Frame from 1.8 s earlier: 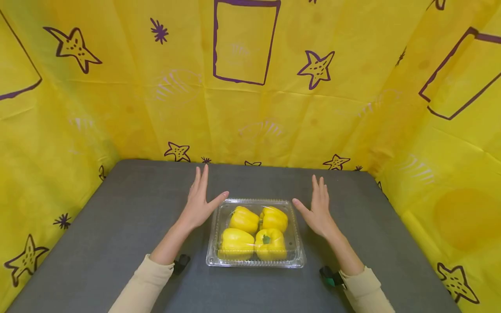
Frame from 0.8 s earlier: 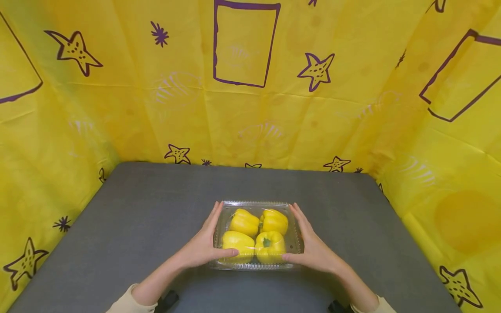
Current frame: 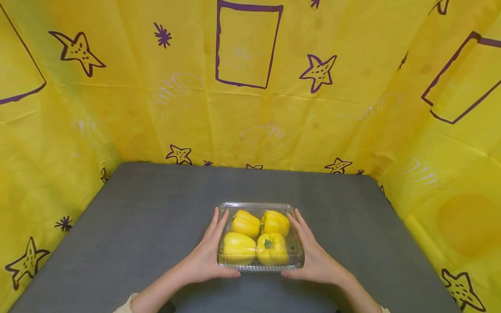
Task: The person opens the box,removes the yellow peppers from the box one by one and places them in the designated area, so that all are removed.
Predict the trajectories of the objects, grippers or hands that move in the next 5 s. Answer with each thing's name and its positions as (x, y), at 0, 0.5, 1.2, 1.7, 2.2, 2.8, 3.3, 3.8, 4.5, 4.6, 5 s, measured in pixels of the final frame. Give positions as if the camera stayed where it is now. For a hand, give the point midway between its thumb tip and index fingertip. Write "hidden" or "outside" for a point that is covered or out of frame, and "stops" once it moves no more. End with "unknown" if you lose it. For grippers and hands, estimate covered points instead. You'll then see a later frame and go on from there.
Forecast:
left hand: (231, 243) (234, 239) (237, 236) (231, 237) (224, 234) (225, 236) (224, 237) (223, 239) (219, 238) stops

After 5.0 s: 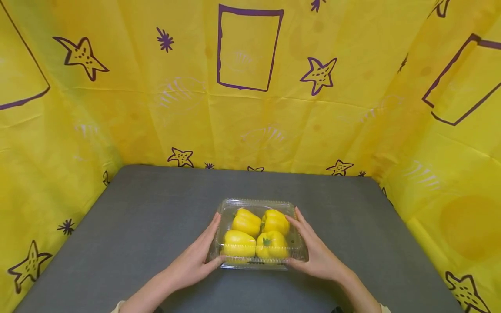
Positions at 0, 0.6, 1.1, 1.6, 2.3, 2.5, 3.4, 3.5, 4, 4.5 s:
clear plastic clamshell box: (261, 235) (259, 232) (259, 229) (260, 224) stops
right hand: (283, 241) (284, 222) (291, 194) (291, 179) (290, 186) (290, 188) (280, 209) (276, 219) (269, 247) (268, 249)

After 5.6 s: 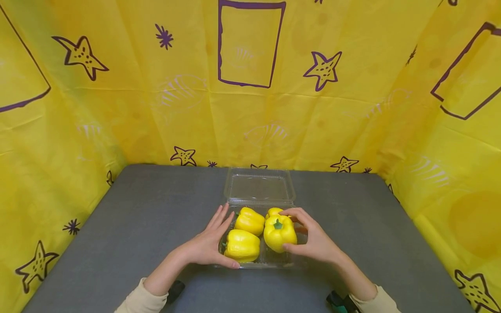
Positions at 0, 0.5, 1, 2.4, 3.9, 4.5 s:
yellow bell pepper: (279, 234) (287, 219) (299, 206) (311, 187) (305, 187) (305, 185)
right hand: (279, 232) (288, 216) (303, 201) (315, 181) (303, 180) (303, 181)

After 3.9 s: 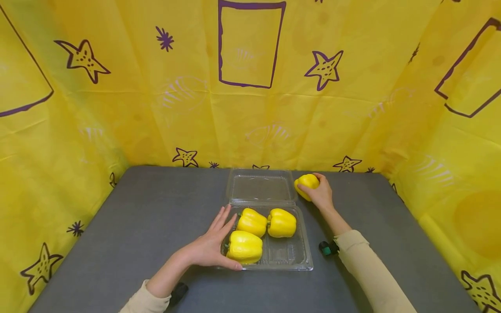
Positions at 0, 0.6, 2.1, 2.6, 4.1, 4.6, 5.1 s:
right hand: (305, 180) (305, 182) (308, 186) (295, 198) (273, 225) stops

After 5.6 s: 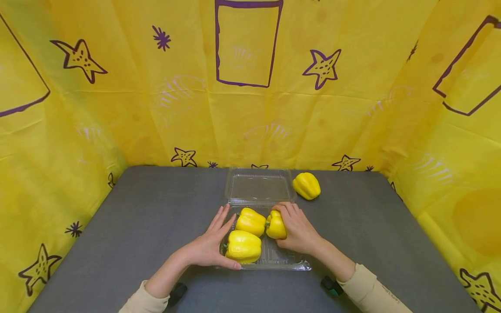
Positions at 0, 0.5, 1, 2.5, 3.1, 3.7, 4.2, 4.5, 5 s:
yellow bell pepper: (279, 224) (278, 223) (279, 221) (294, 206) (305, 201) (321, 196) (331, 191) (334, 188) (333, 186)
right hand: (273, 227) (273, 225) (274, 224) (289, 205) (301, 199) (318, 192) (331, 187) (334, 184) (335, 181)

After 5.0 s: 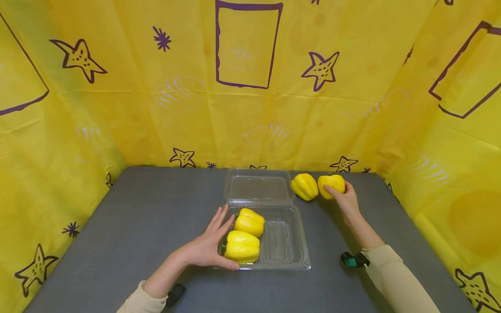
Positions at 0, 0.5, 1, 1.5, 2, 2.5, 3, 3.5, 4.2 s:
right hand: (333, 182) (332, 182) (332, 184) (330, 186) (329, 187) (333, 184) (342, 181) (325, 182) (289, 194)

